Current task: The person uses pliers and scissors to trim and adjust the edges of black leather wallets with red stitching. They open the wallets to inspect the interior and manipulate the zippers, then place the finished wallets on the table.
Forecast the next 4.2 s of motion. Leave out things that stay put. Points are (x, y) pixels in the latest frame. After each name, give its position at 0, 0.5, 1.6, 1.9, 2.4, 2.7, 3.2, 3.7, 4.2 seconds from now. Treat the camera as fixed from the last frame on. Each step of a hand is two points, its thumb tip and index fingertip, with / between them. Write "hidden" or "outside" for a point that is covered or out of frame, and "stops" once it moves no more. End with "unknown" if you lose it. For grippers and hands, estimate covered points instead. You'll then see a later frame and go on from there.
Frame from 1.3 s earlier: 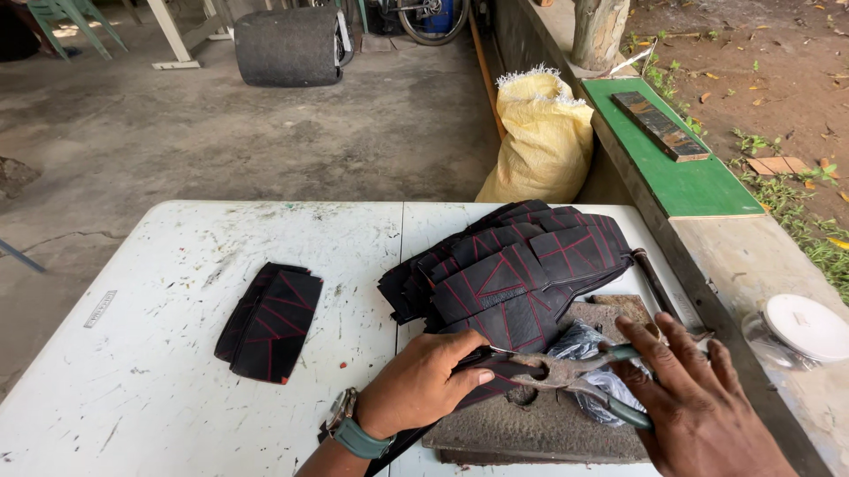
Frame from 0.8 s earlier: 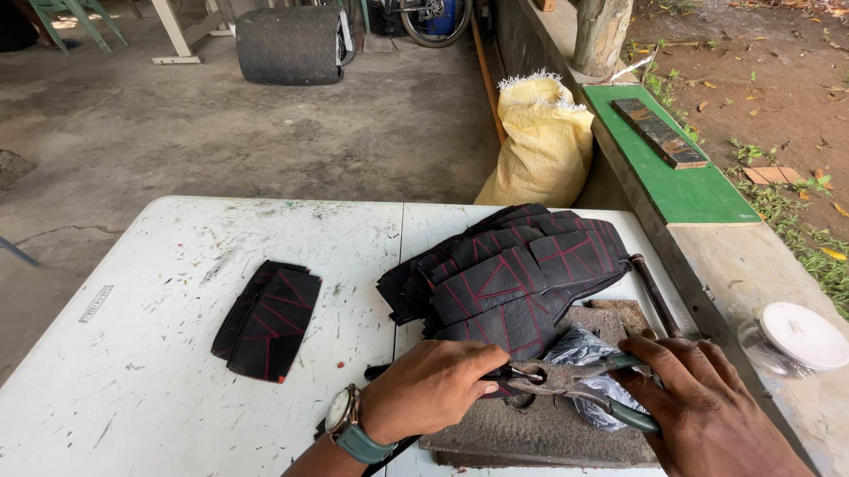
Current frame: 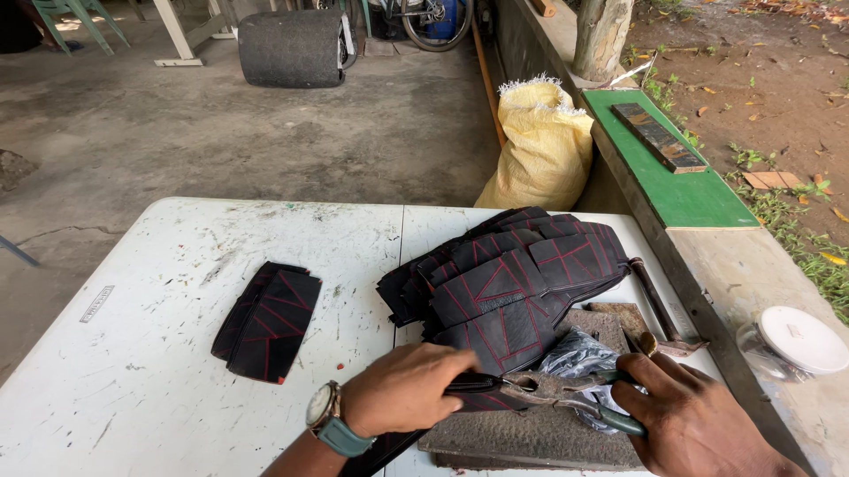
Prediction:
black leather wallet with red stitching: (478, 391) (406, 283) (419, 282) (420, 283) (378, 282) (416, 310) (422, 318) (454, 327) (426, 304)
green-handled pliers: (564, 392) (559, 403) (510, 405) (508, 405) (525, 401) (531, 414) (498, 433) stops
large black-handled scissors: (653, 352) (653, 352) (653, 352) (653, 352) (653, 352) (653, 352) (665, 389) (640, 365) (564, 389)
left hand: (461, 402)/(472, 372) (410, 297)/(399, 270) (423, 302)/(416, 283) (425, 306)/(417, 289) (391, 310)/(379, 281) (419, 331)/(411, 302) (432, 344)/(426, 316) (462, 344)/(454, 313) (457, 344)/(450, 306)
right hand: (640, 429)/(625, 396) (580, 453)/(563, 405) (544, 458)/(514, 431) (536, 456)/(522, 446) (533, 458)/(528, 425) (521, 446)/(526, 411) (666, 412)/(691, 412) (573, 404)/(600, 375) (523, 398)/(545, 398)

